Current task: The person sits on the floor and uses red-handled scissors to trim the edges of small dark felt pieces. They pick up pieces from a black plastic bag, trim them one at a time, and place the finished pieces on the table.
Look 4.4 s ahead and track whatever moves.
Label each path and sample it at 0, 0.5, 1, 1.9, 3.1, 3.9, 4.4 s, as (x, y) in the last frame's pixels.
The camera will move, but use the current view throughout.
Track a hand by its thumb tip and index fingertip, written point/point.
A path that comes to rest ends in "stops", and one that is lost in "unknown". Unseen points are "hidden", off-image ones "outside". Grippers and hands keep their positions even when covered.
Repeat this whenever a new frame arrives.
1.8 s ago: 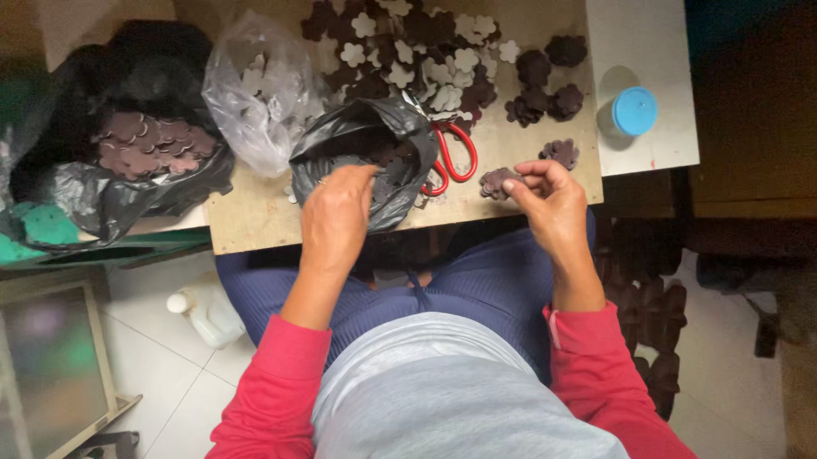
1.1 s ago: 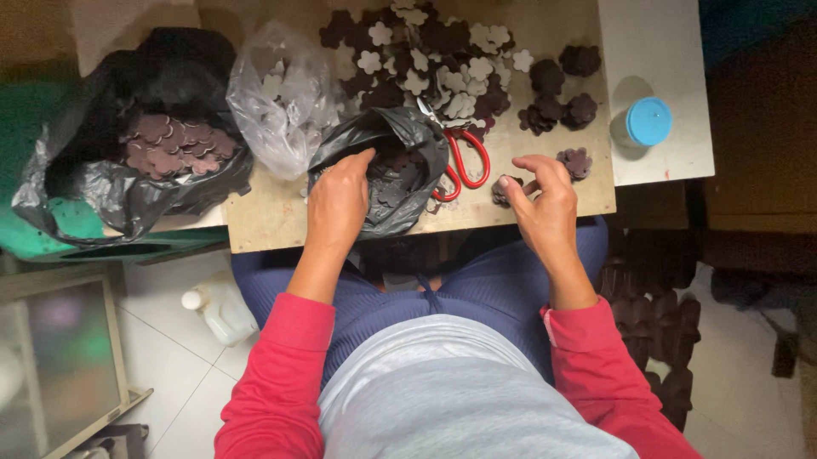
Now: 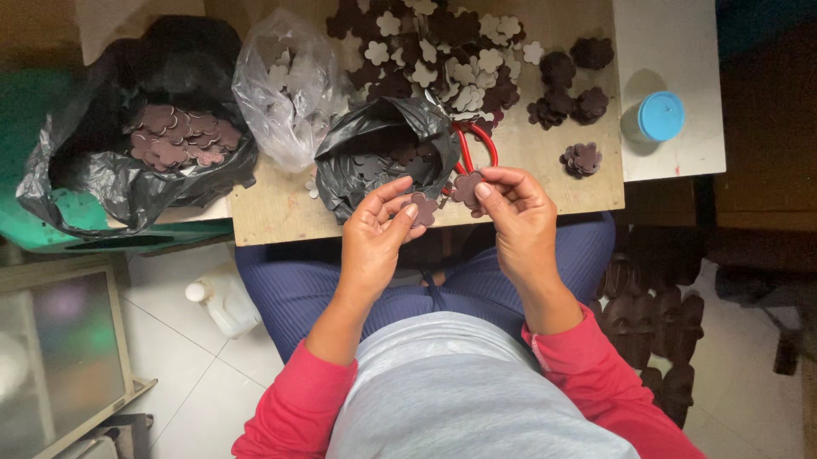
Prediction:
red-handled scissors: (466, 138) (466, 138) (459, 140) (543, 211) (471, 258) (472, 260) (510, 229)
bunch of brown felt flower cutouts: (423, 209) (427, 223) (413, 229) (424, 222) (433, 230) stops
single brown felt flower: (468, 189) (486, 194) hidden hidden hidden hidden hidden
left hand: (413, 207)/(410, 181) (417, 214)/(418, 194) (414, 222)/(412, 195) (422, 217)/(416, 183) (435, 222)/(431, 195) (433, 222)/(432, 195) (427, 219)/(431, 195)
right hand: (483, 188)/(483, 173) (498, 193)/(498, 180) (455, 170)/(472, 147) (525, 256)/(522, 227) (462, 291)/(464, 271) (467, 290)/(475, 278) (499, 255)/(513, 257)

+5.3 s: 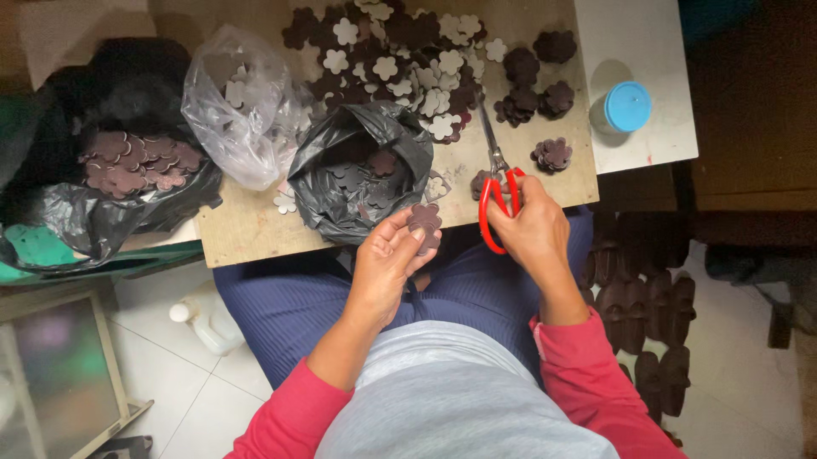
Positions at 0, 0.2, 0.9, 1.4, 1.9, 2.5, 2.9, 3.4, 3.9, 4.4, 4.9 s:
red-handled scissors: (498, 175) (512, 165) (513, 156) (505, 159) (523, 157) (544, 177) (504, 248) (489, 262) stops
bunch of brown felt flower cutouts: (425, 226) (432, 228) (447, 233) (447, 229) (456, 197) (479, 202) (455, 210) (449, 222) (451, 228) stops
left hand: (420, 231)/(422, 209) (423, 241)/(427, 210) (405, 223)/(442, 213) (442, 242)/(444, 218) (449, 207)/(452, 183) (482, 202)/(481, 185) (450, 221)/(450, 185) (443, 224)/(441, 180) (447, 233)/(442, 189) stops
right hand: (489, 199)/(513, 190) (489, 191)/(518, 187) (483, 188)/(520, 173) (479, 189)/(509, 175) (491, 187)/(514, 173) (500, 206)/(516, 194) (502, 275)/(482, 246) (481, 291)/(478, 263) (477, 285)/(479, 265) (478, 285)/(482, 270) (479, 285)/(487, 276)

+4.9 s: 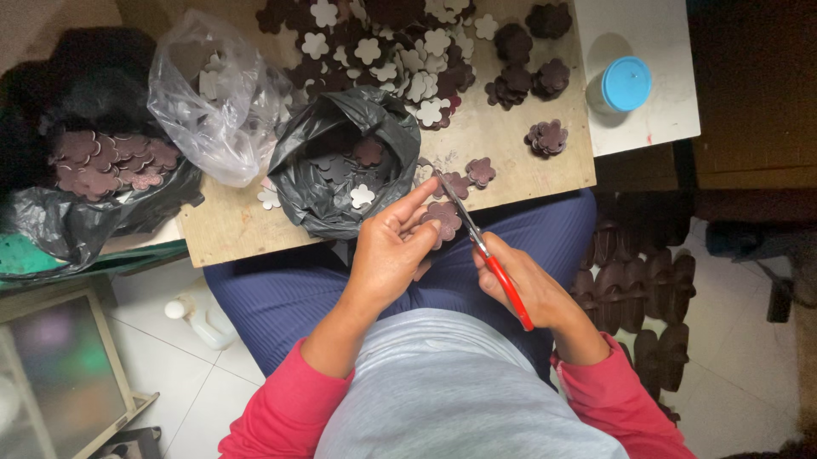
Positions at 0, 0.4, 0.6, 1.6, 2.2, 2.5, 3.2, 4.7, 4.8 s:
red-handled scissors: (485, 252) (486, 253) (484, 252) (483, 253) (484, 254) (484, 255) (510, 207) (523, 204) (533, 199)
bunch of brown felt flower cutouts: (442, 221) (440, 221) (438, 220) (432, 217) (431, 217) (431, 218) (435, 210) (460, 232) (458, 230)
left hand: (434, 226)/(433, 181) (431, 226)/(431, 179) (429, 227)/(429, 180) (427, 218)/(427, 179) (427, 219)/(427, 181) (425, 222)/(425, 180) (399, 189)/(430, 182) (452, 233)/(447, 207) (449, 228)/(445, 204)
right hand: (473, 276)/(481, 266) (476, 276)/(485, 269) (478, 275)/(487, 269) (480, 278)/(485, 275) (482, 277)/(487, 278) (484, 278)/(492, 279) (476, 233)/(487, 233) (470, 232)/(500, 220) (484, 223)/(513, 214)

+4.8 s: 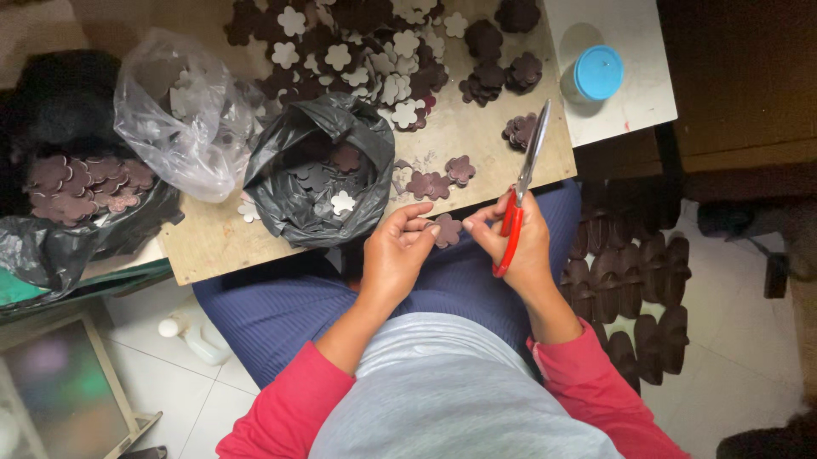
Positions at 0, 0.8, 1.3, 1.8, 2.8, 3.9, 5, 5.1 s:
red-handled scissors: (518, 195) (504, 159) (497, 154) (477, 222) (454, 253) (454, 253) (456, 251) (465, 234)
bunch of brown felt flower cutouts: (446, 231) (428, 186) (431, 191) (427, 203) (417, 215) (413, 214) (408, 218) (406, 222)
left hand: (436, 229)/(431, 205) (427, 196)/(416, 163) (437, 200)/(423, 165) (423, 206)/(423, 188) (413, 214)/(411, 195) stops
right hand: (471, 222)/(499, 211) (466, 178)/(498, 164) (469, 172)/(495, 158) (463, 251)/(461, 235) (443, 282)/(444, 261) (446, 282)/(449, 266) (451, 282)/(458, 269) (461, 262)/(464, 255)

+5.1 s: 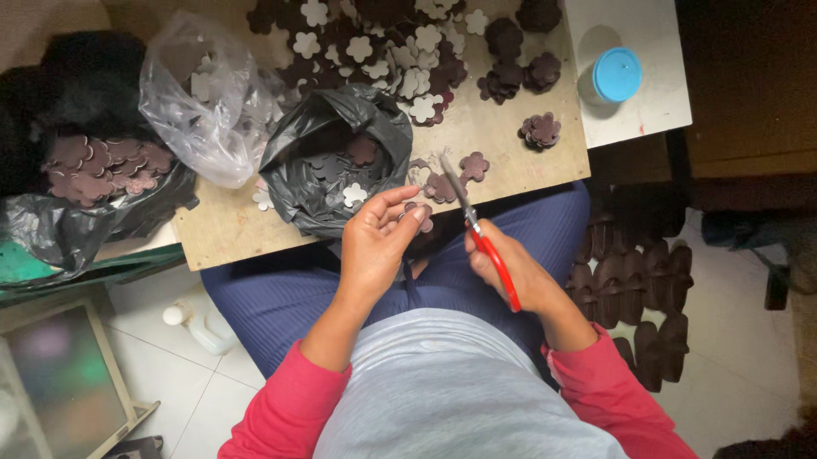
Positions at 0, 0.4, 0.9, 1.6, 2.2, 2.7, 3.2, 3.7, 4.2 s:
red-handled scissors: (476, 231) (521, 146) (512, 140) (587, 135) (535, 151) (520, 179) (563, 166) (509, 167) (511, 147)
bunch of brown felt flower cutouts: (417, 217) (432, 208) (428, 196) (427, 185) (458, 188) (456, 201) (447, 191) (449, 201) (434, 192)
left hand: (421, 212)/(417, 189) (439, 217)/(432, 190) (435, 201)/(432, 178) (434, 187)/(428, 164) (447, 179)/(455, 167) (446, 195)/(453, 179) (434, 188)/(443, 170) (431, 187)/(447, 178) (427, 197)/(424, 178)
right hand: (471, 259)/(474, 253) (479, 175)/(518, 155) (483, 165)/(512, 149) (526, 154)/(557, 148) (482, 185)/(510, 170) (477, 196)/(507, 186) (505, 201)/(533, 181) (466, 200)/(491, 187) (489, 171)/(520, 155)

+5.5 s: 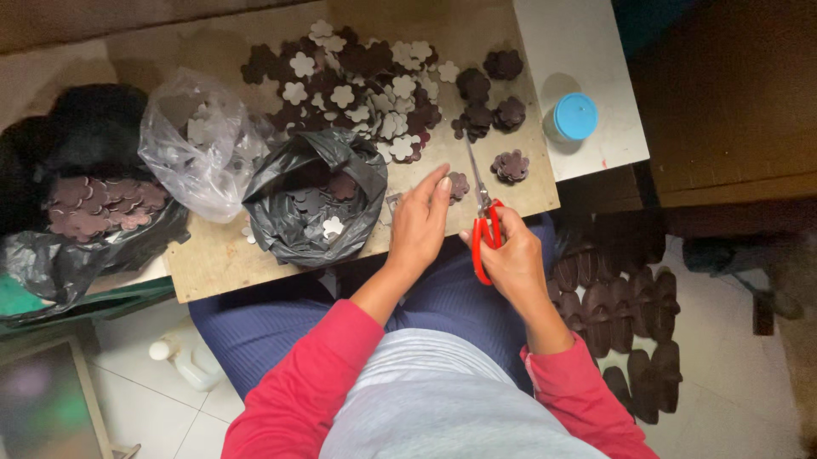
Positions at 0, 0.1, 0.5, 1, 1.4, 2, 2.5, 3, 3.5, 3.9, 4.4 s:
red-handled scissors: (485, 210) (462, 209) (413, 214) (385, 79) (384, 92) stops
left hand: (447, 186)/(444, 169) (458, 213)/(451, 190) (420, 223)/(423, 204) (421, 239)/(410, 200) (432, 239)/(432, 200) (415, 217)/(411, 200) (410, 210)/(407, 194) (426, 232)/(415, 200) (411, 235)/(405, 208) (418, 229)/(409, 210) (418, 230)/(409, 201)
right hand: (466, 234)/(485, 218) (455, 236)/(467, 214) (421, 252)/(433, 214) (397, 103)/(395, 57) (454, 191)/(459, 169) (456, 197)/(460, 176) (448, 195)/(458, 169) (441, 209)/(445, 191) (430, 233)/(438, 197) (428, 226)/(438, 199) (422, 213)/(429, 201)

